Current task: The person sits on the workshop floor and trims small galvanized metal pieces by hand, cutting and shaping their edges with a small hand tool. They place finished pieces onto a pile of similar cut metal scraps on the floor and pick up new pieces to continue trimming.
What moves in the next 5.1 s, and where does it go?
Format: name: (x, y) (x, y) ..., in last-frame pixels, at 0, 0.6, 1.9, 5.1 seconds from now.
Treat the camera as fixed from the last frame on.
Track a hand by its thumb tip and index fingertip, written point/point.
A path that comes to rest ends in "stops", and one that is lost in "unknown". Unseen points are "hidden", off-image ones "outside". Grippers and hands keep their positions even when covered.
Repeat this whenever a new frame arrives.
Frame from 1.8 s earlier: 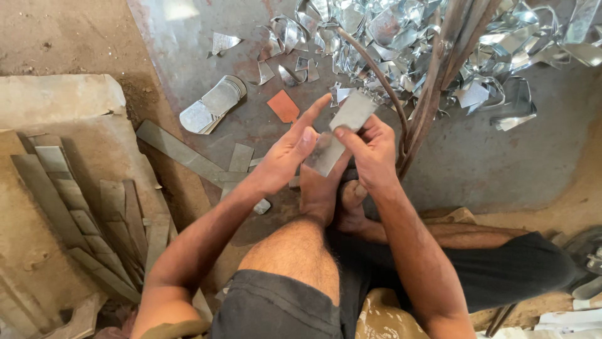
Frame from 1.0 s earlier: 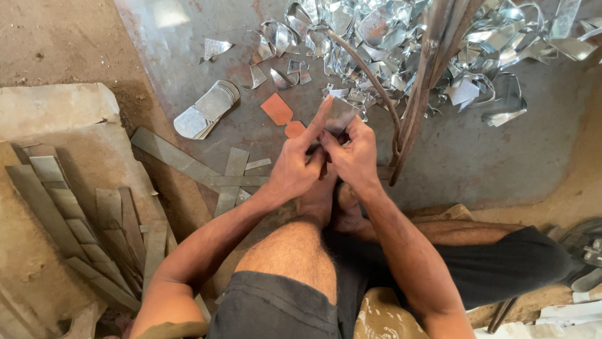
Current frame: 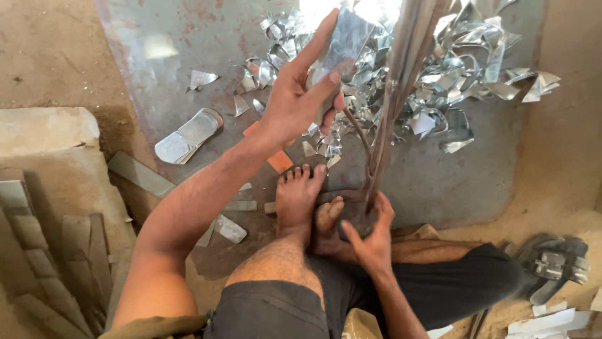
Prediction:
rectangular galvanized metal piece: (337, 58) (366, 71) (364, 70) (364, 42)
left hand: (338, 75)/(334, 13) (368, 91)/(374, 33) (361, 89)/(391, 26) (373, 29)/(365, 32)
right hand: (345, 223)/(382, 193) (357, 247)/(358, 240) (358, 226)/(352, 211) (354, 200)/(385, 177)

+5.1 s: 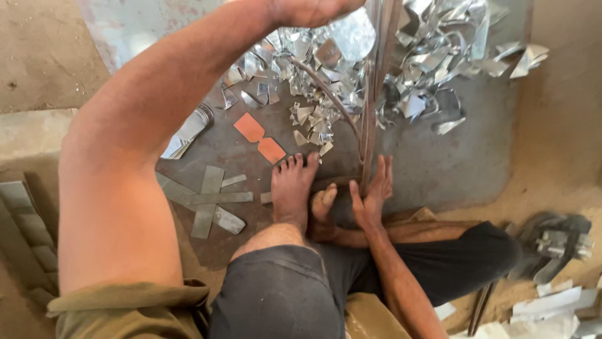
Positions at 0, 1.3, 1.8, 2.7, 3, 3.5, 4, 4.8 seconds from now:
rectangular galvanized metal piece: (348, 26) (329, 111) (345, 48) (354, 50) (354, 49) (355, 47) (357, 50) (342, 55)
large long-handled iron shears: (374, 85) (384, 70) (384, 84) (385, 87) (388, 86) (389, 84) (393, 86) (385, 85)
left hand: (356, 12)/(348, 15) (332, 124)/(319, 85) (345, 71)/(342, 8) (349, 76)/(360, 11) (354, 68)/(364, 5) (354, 66)/(364, 6) (353, 70)/(372, 6) (335, 74)/(373, 11)
right hand: (351, 187)/(380, 162) (337, 166)/(337, 156) (350, 237)/(351, 226) (357, 221)/(356, 204) (353, 205)/(357, 182) (351, 205)/(357, 178) (355, 204)/(349, 188) (354, 214)/(347, 198)

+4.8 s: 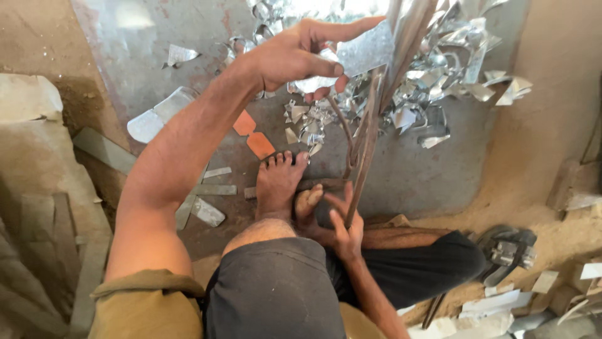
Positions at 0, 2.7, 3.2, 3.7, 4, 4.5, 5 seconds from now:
rectangular galvanized metal piece: (346, 58) (353, 36) (316, 41) (181, 106) hidden hidden hidden
stack of rounded metal blanks: (160, 115) (160, 115) (171, 111) (180, 108) (182, 106) (183, 105) (189, 113)
large long-handled iron shears: (379, 92) (369, 94) (375, 92) (390, 105) (390, 95) (392, 90) (395, 88)
left hand: (336, 77)/(383, 20) (349, 21)/(354, 19) (285, 38)/(291, 16) (196, 130)/(167, 90) (197, 128)/(171, 91) (198, 120)/(174, 89) (192, 120)/(187, 104)
right hand: (334, 214)/(328, 198) (330, 208)/(352, 181) (336, 197)/(372, 176) (355, 189)/(372, 172) (354, 190)/(368, 175) (356, 186)/(361, 176) (357, 184)/(361, 173)

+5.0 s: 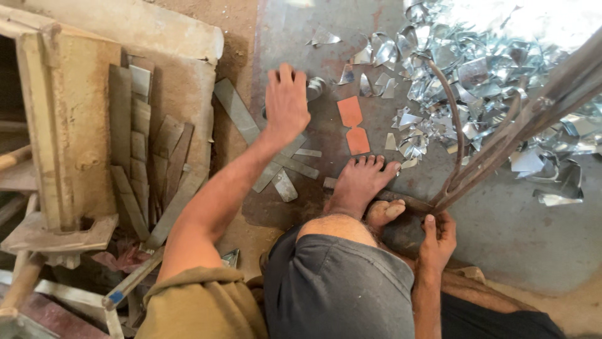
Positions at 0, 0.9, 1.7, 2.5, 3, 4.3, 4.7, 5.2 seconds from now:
stack of rounded metal blanks: (303, 90) (294, 79) (264, 34) stops
orange notched template: (354, 126) (354, 126) (354, 126) (354, 126) (354, 126) (298, 160) (299, 194) (288, 259)
large long-handled iron shears: (517, 130) (523, 129) (519, 128) (519, 131) (519, 124) (522, 143) (510, 148) (498, 157)
left hand: (300, 98)/(302, 82) (304, 84)/(293, 80) (278, 15)/(259, 7) unknown
right hand: (430, 215)/(438, 206) (431, 214)/(438, 208) (435, 210)/(442, 203) (433, 211)/(439, 203) (430, 211)/(437, 203) (519, 187)/(535, 181) (466, 157)/(489, 143) (355, 149)/(370, 126)

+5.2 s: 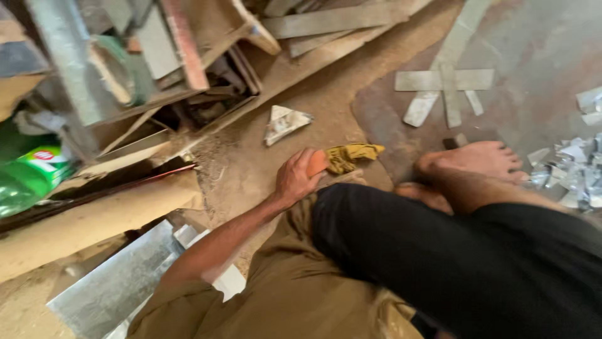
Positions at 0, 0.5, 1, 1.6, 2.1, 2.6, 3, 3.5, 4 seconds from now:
orange notched template: (317, 163) (289, 181) (299, 178) (128, 24) (132, 29) stops
stack of triangular metal pieces: (285, 123) (285, 123) (285, 123) (285, 123) (285, 123) (297, 122) (293, 121) (288, 125) (285, 128)
small rusty white template: (285, 124) (285, 124) (285, 124) (285, 124) (293, 124) (298, 123) (291, 124) (284, 129) (281, 131)
short wide grey metal strip: (444, 80) (444, 80) (444, 80) (444, 80) (444, 80) (444, 80) (444, 80) (444, 80) (385, 64)
short narrow grey metal strip: (451, 96) (451, 96) (451, 96) (451, 96) (451, 96) (451, 96) (451, 96) (439, 74) (412, 72)
left hand: (325, 176)/(317, 151) (301, 139)/(294, 103) (303, 180)/(296, 166) (154, 54)/(83, 27) (303, 128)/(296, 93) (294, 132)/(290, 108) (290, 130)/(284, 107) (284, 136)/(276, 116) (286, 136)/(278, 119)
right hand: (473, 131)/(498, 127) (461, 128)/(491, 122) (451, 133)/(480, 125) (442, 125)/(472, 113) (449, 144)/(483, 134) (469, 176)/(503, 168) (491, 154)/(542, 132) (419, 100)/(442, 72) (415, 92)/(436, 63)

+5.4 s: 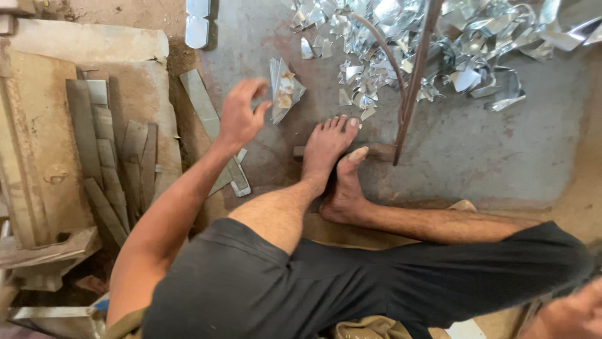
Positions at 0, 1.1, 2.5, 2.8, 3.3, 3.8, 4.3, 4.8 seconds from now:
stack of triangular metal pieces: (284, 89) (284, 89) (289, 91) (288, 87) (288, 84) (303, 94) (282, 97) (280, 102)
small rusty white template: (285, 89) (285, 89) (281, 86) (287, 104) (359, 144) stops
left hand: (271, 105)/(269, 83) (291, 113)/(293, 69) (285, 95)/(269, 84) (287, 113)/(285, 108) (302, 91)/(267, 67) (311, 102)/(289, 78) (278, 96)/(284, 85) (283, 104)/(297, 102)
right hand: (582, 278)/(595, 278) (455, 240)/(458, 239) (335, 152)/(334, 139) (330, 144)/(329, 130) (363, 143)/(357, 135) stops

